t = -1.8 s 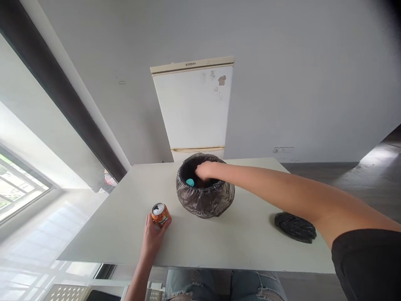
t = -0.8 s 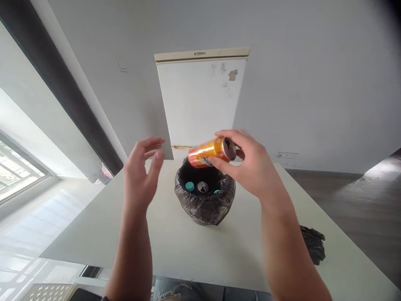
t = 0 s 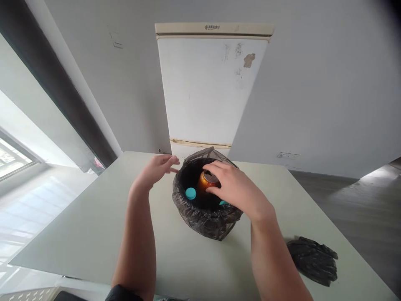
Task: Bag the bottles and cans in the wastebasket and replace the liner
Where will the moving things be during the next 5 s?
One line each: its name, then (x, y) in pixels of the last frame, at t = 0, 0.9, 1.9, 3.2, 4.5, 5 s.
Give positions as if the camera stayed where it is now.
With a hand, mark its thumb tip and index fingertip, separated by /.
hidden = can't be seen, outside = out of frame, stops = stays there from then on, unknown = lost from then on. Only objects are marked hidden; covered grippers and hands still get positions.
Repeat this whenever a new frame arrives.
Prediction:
orange soda can: (206, 181) (217, 183) stops
black trash bag with bottles and cans: (206, 201) (202, 192) (210, 187) (206, 174) (211, 174) (209, 177)
left hand: (178, 158)/(178, 162) (177, 169)/(171, 175) (163, 160)/(158, 145) unknown
right hand: (210, 186)/(202, 172) (242, 173)/(237, 162) (257, 159)/(256, 154) (248, 174)/(245, 165) (263, 186)/(240, 150) (267, 164)/(258, 176)

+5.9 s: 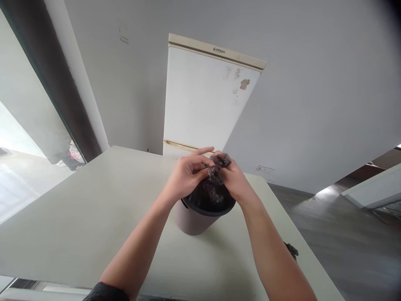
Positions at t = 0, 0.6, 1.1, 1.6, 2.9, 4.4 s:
black trash bag with bottles and cans: (211, 188) (208, 184) (211, 184) (205, 181) (202, 191) (205, 186)
left hand: (214, 170)/(216, 172) (209, 161)/(210, 159) (220, 174)/(219, 174) (207, 162)/(210, 165) (204, 179)/(192, 184) (199, 158)/(199, 153)
right hand: (209, 164)/(215, 166) (217, 171)/(225, 169) (210, 175)/(220, 175) (213, 182)/(206, 175) (205, 182)/(204, 185) (228, 192)/(222, 190)

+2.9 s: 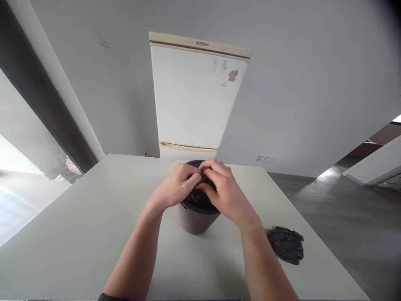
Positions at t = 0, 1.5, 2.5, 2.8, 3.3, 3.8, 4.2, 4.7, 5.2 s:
black trash bag with bottles and cans: (199, 191) (201, 184) (266, 150) (320, 166) (289, 224) (273, 224) stops
empty black trash bag: (286, 244) (286, 244) (286, 244) (286, 244) (286, 244) (286, 244) (286, 244) (321, 261) (333, 223)
left hand: (199, 178)/(187, 185) (192, 157)/(192, 152) (187, 150)/(182, 148) (187, 151)/(183, 149) (198, 165)/(193, 162) (198, 167)/(194, 163) (198, 167)/(194, 164) (198, 166)/(193, 164) (202, 161)/(202, 155)
right hand: (200, 181)/(199, 184) (224, 189)/(218, 187) (318, 133)/(312, 135) (383, 163)/(383, 155) (327, 218)/(320, 219) (308, 226)/(307, 228) (306, 232)/(307, 228) (307, 266)/(308, 261) (314, 206)/(310, 209)

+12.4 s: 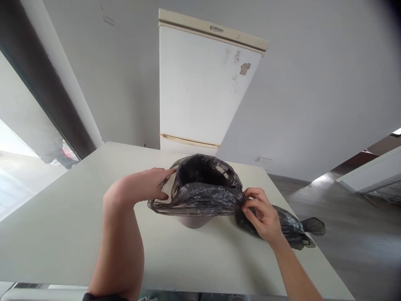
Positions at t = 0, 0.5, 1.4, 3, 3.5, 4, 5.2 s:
empty black trash bag: (202, 187) (202, 188) (202, 189) (206, 190) stops
left hand: (166, 197)/(178, 178) (165, 194)/(176, 185) (171, 190)/(180, 175) (183, 215)/(179, 177) (186, 224)/(185, 188) (185, 227)/(188, 193) (184, 228)/(188, 193)
right hand: (245, 208)/(243, 209) (236, 215)/(233, 215) (224, 213)/(216, 212) (257, 171)/(245, 162) unknown

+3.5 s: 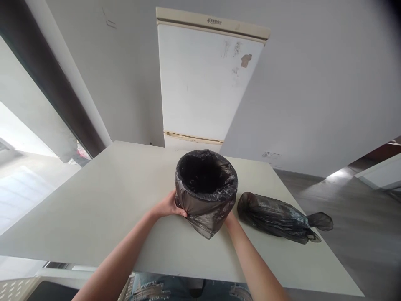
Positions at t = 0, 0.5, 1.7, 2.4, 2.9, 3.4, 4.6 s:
empty black trash bag: (206, 190) (205, 188) (207, 188) (206, 185) (205, 185) (207, 185) (273, 166)
mauve plastic wastebasket: (205, 192) (204, 191) (206, 190) (205, 187) (204, 186) (207, 187) (272, 168)
left hand: (187, 216)/(187, 183) (187, 219)/(190, 188) (186, 220)/(190, 188) (185, 218)/(188, 184) (172, 183)/(176, 179) (173, 180)/(172, 184) (174, 182)/(173, 183)

